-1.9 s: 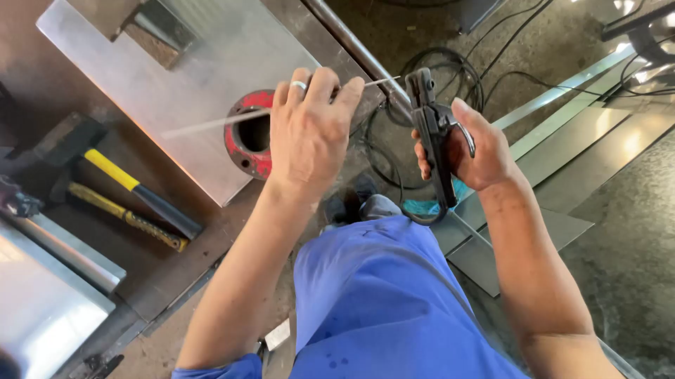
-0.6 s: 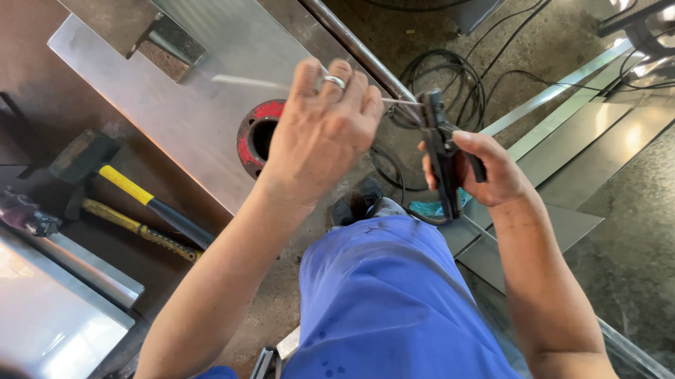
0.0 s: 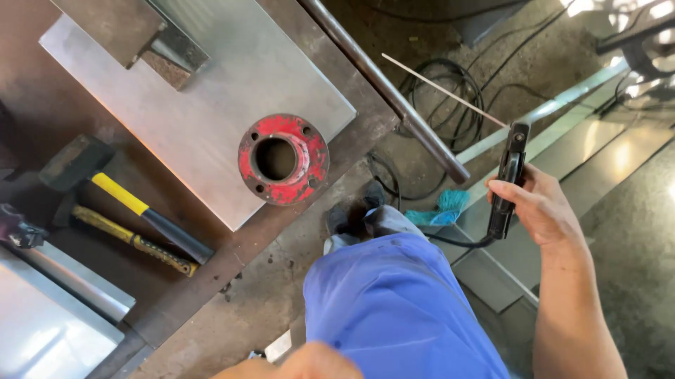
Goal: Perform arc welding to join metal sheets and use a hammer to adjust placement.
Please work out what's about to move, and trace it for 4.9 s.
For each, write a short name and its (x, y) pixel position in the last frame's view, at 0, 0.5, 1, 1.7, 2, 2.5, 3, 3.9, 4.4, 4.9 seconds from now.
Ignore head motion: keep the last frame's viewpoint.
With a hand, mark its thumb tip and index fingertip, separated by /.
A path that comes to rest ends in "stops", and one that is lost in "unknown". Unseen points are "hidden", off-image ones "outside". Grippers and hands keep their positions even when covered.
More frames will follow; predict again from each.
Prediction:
black electrode holder: (508, 179) (539, 106) outside outside outside outside outside outside outside outside
welding rod: (445, 91) (473, 36) outside outside outside outside outside outside outside outside
right hand: (499, 184)/(497, 174) (521, 109)/(530, 108) (521, 46)/(570, 15) outside outside outside outside outside outside outside

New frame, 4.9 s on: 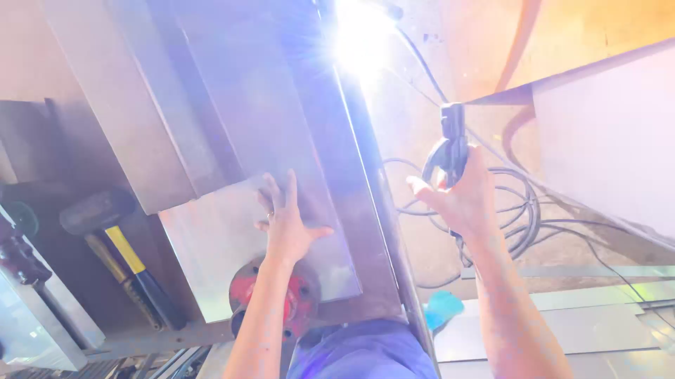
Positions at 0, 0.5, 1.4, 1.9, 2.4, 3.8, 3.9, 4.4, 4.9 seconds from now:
black electrode holder: (452, 149) (451, 147) (455, 176) (455, 293) outside outside outside outside outside
welding rod: (409, 84) (402, 74) (396, 93) (408, 163) (421, 235) (343, 362) (339, 357) (339, 350) (335, 343)
small hammer with worn yellow-black handle: (123, 278) (123, 278) (123, 278) (123, 278) (143, 248) (268, 271) (274, 266) (276, 262) (275, 269)
left hand: (331, 235)/(288, 171) (332, 237)/(290, 170) (321, 222)/(287, 175) (139, 261)/(127, 261) (139, 234)/(135, 237) (333, 285)/(333, 269) (337, 288)/(337, 271) (334, 277)/(332, 266) (334, 280)/(331, 271)
right hand: (411, 181)/(446, 162) (409, 175)/(446, 165) (418, 194)/(452, 182) unknown

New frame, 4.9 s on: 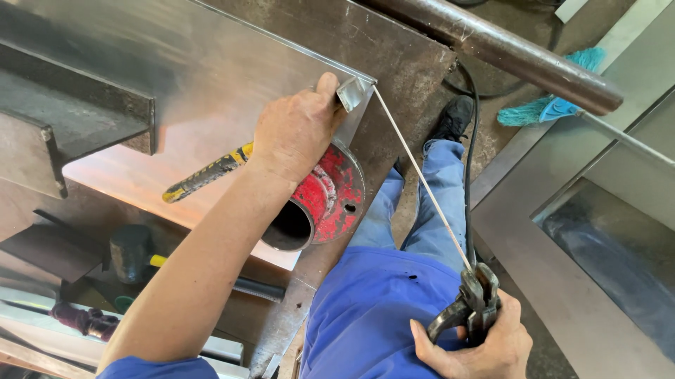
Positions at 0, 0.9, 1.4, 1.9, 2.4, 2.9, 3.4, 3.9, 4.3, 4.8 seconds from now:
black electrode holder: (477, 305) (477, 304) (478, 303) (483, 306) (480, 303) (477, 300) (481, 301) (499, 300) (583, 292) outside
welding rod: (422, 177) (421, 177) (425, 181) (428, 176) (425, 176) (422, 176) (425, 175) (441, 166) (495, 142) (615, 84)
small hammer with worn yellow-black handle: (255, 149) (255, 149) (256, 149) (256, 149) (255, 149) (255, 150) (256, 150) (257, 155) (279, 177) (355, 126)
left hand: (343, 107)/(323, 97) (343, 108)/(322, 100) (329, 115)/(322, 113) (339, 104)/(322, 99) (345, 107)/(323, 99) (345, 107)/(323, 100) (334, 114)/(327, 113) (349, 107)/(327, 99) (357, 93)/(342, 96) (369, 99)/(345, 115)
right hand: (414, 322)/(479, 285) (414, 323)/(477, 284) (416, 322)/(479, 277) (418, 322)/(483, 286) (416, 322)/(479, 286) (415, 320)/(476, 281) (414, 320)/(479, 278) (431, 318)/(497, 285) (499, 319)/(575, 282) (674, 289)/outside

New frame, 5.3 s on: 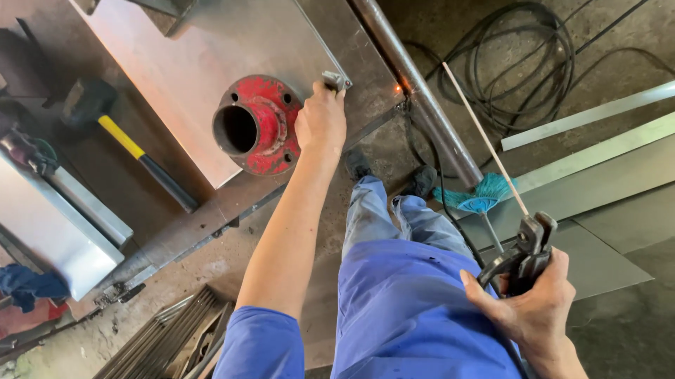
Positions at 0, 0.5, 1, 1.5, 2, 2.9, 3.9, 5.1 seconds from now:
black electrode holder: (527, 256) (523, 258) (653, 237) outside outside outside outside outside
welding rod: (485, 139) (479, 145) (515, 83) outside outside outside hidden outside
small hammer with worn yellow-black handle: (327, 105) (335, 110) (324, 117) (333, 119) (348, 172) (371, 156) (370, 107) outside
left hand: (343, 92)/(324, 98) (348, 92)/(331, 98) (336, 101)/(321, 106) (345, 103)/(328, 111) (360, 122)/(328, 95) (371, 121)/(359, 120) (368, 92)/(361, 105) outside
right hand: (466, 274)/(525, 258) (462, 278)/(523, 259) (584, 236)/(628, 256) (635, 160)/outside (609, 79)/outside outside outside outside

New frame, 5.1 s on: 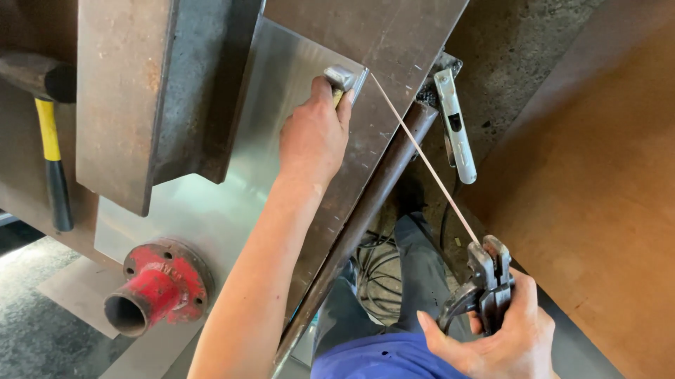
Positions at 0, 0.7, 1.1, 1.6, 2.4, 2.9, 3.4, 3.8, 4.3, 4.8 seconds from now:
black electrode holder: (489, 286) (532, 308) (524, 293) (499, 305) (481, 276) (483, 274) (495, 283) (494, 280) (496, 278) (499, 286)
welding rod: (424, 158) (478, 177) (476, 180) (434, 173) (420, 156) (422, 156) (431, 157) (429, 158) (431, 156) (438, 160)
right hand: (425, 315)/(491, 268) (458, 324)/(532, 301) (452, 314)/(523, 292) (433, 323)/(504, 281) (416, 301)/(479, 251) (415, 299)/(480, 245) (429, 311)/(492, 257) (428, 308)/(490, 259) (426, 306)/(490, 258) (429, 314)/(491, 267)

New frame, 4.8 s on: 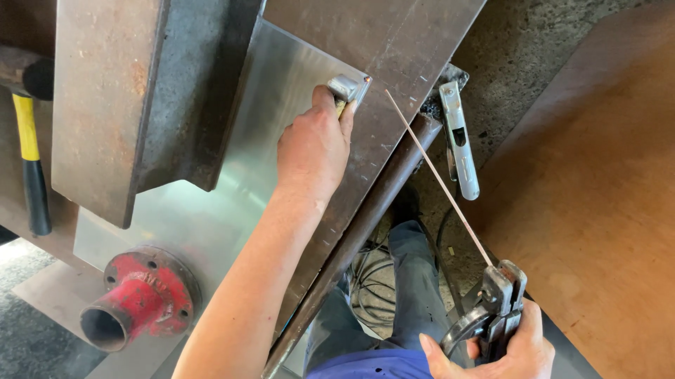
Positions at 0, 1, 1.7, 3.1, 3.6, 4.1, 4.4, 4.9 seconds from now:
black electrode holder: (500, 312) (510, 321) outside outside outside outside outside outside
welding rod: (439, 177) (454, 183) (370, 280) outside outside outside outside outside
small hammer with worn yellow-black handle: (336, 109) (334, 94) (241, 281) (175, 366) (177, 361) (207, 331) (183, 333) (180, 333)
left hand: (352, 108)/(326, 103) (351, 93)/(326, 95) (260, 247)/(248, 233) (227, 347)/(213, 340) (222, 343)/(210, 335) (223, 333)/(213, 323) stops
right hand: (427, 338)/(491, 290) (437, 345)/(498, 315) outside outside outside outside outside outside

